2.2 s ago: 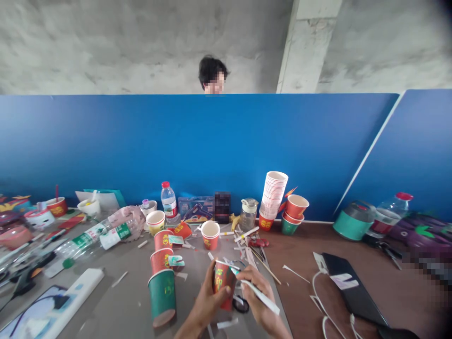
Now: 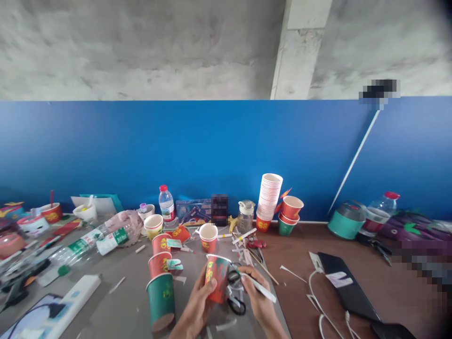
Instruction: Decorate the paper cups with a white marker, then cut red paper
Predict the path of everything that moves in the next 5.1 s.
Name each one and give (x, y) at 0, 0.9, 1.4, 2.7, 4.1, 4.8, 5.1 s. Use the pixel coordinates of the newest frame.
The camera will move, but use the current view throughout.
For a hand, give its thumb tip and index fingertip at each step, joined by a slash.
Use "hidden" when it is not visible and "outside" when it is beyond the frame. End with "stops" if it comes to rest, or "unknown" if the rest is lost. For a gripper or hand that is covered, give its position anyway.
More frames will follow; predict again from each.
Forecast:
white marker with green tip: (254, 284) (253, 287) (251, 285) (249, 289) (247, 290) (248, 289) (251, 285)
left hand: (214, 278)/(214, 262) (219, 283)/(214, 260) (217, 278)/(211, 258) (212, 270)/(212, 260) (210, 267)/(215, 262) (208, 266)/(219, 273) (209, 267)/(222, 276)
right hand: (242, 275)/(238, 274) (241, 277)/(235, 275) (240, 277)/(236, 274) (239, 282)/(231, 280) (236, 286)/(230, 288) (238, 283)/(232, 286) (241, 279)/(235, 278)

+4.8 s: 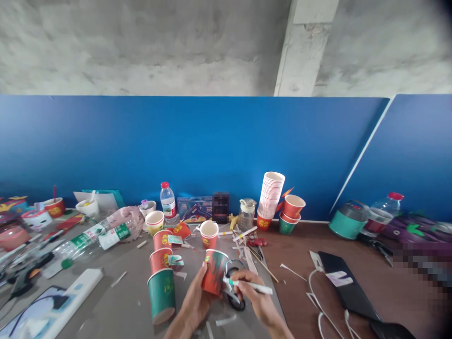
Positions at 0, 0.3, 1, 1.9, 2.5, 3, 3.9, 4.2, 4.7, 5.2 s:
white marker with green tip: (249, 285) (251, 282) (254, 277) (253, 276) (243, 286) (242, 287) (245, 286) (250, 279) (248, 280) (245, 285)
right hand: (238, 280)/(233, 282) (242, 275)/(236, 275) (245, 272)/(239, 273) (245, 269)/(240, 273) (236, 278)/(230, 283) (234, 280)/(229, 285) (237, 278)/(231, 283) (241, 273)/(236, 275) (239, 273)/(235, 278) (239, 278)/(232, 283)

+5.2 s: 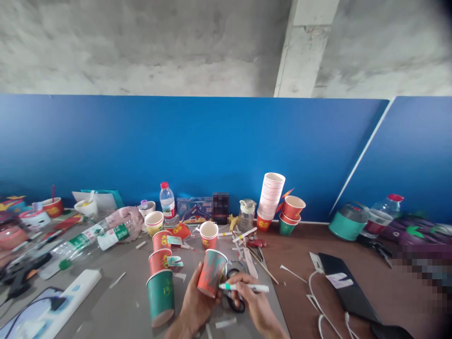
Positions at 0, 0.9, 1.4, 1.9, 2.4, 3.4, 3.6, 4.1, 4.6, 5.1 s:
white marker with green tip: (244, 287) (246, 286) (246, 284) (250, 279) (250, 277) (249, 281) (246, 282) (252, 276) (252, 276) (247, 283)
right hand: (238, 280)/(232, 285) (239, 279)/(232, 282) (239, 276)/(233, 280) (242, 272)/(236, 275) (243, 272)/(237, 274) (242, 275)/(235, 279) (241, 275)/(234, 280) (244, 271)/(239, 275) (245, 270)/(239, 275) (239, 276)/(234, 282)

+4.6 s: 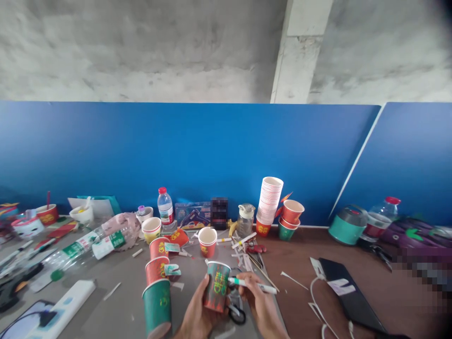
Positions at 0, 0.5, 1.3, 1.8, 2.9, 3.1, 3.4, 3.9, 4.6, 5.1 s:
white marker with green tip: (253, 285) (247, 292) (251, 288) (248, 293) (249, 296) (249, 293) (241, 304) (247, 294) (254, 285) (248, 289)
left hand: (211, 274)/(223, 285) (211, 275)/(222, 286) (210, 272)/(220, 287) (200, 271)/(219, 286) (206, 276)/(217, 283) (207, 273)/(219, 281) (207, 272)/(220, 284) (210, 276)/(219, 283) stops
right hand: (245, 278)/(240, 284) (240, 285)/(234, 292) (243, 281)/(237, 288) (240, 284)/(234, 291) (240, 290)/(234, 296) (241, 285)/(234, 289) (233, 297)/(227, 304) (238, 289)/(232, 292) (246, 279)/(240, 280) (241, 283)/(235, 286)

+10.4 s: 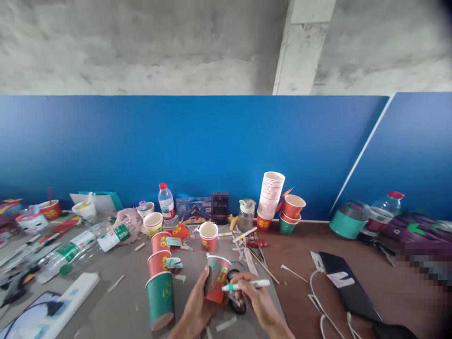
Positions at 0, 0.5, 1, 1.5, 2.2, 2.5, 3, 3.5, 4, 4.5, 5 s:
white marker with green tip: (246, 285) (251, 279) (245, 288) (247, 285) (245, 289) (243, 294) (245, 292) (244, 293) (241, 299) (252, 277) (246, 287)
right hand: (239, 278)/(234, 285) (243, 274)/(238, 280) (235, 282)/(232, 289) (236, 282)/(232, 288) (236, 284)/(232, 290) (233, 288)/(229, 296) (233, 287)/(230, 298) (232, 290)/(228, 300) (230, 294)/(227, 306) (242, 271)/(237, 276) (237, 281)/(232, 286)

